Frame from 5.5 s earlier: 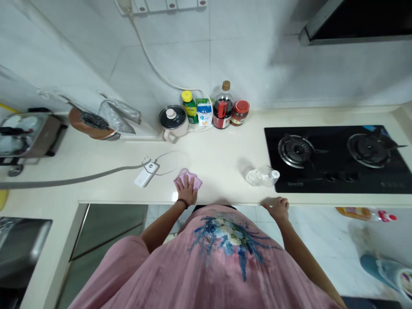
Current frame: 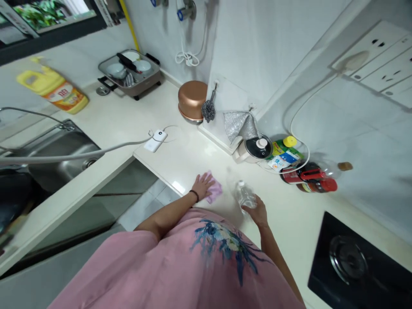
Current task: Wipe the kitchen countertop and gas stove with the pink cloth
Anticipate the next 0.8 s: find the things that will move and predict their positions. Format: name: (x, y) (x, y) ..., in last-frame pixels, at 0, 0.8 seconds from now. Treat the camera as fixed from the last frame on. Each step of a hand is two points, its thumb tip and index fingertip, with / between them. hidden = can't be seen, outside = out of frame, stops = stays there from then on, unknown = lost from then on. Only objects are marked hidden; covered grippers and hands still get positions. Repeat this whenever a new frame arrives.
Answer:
pink cloth: (212, 187) (175, 167)
left hand: (211, 194)/(214, 182) (179, 169)/(173, 158)

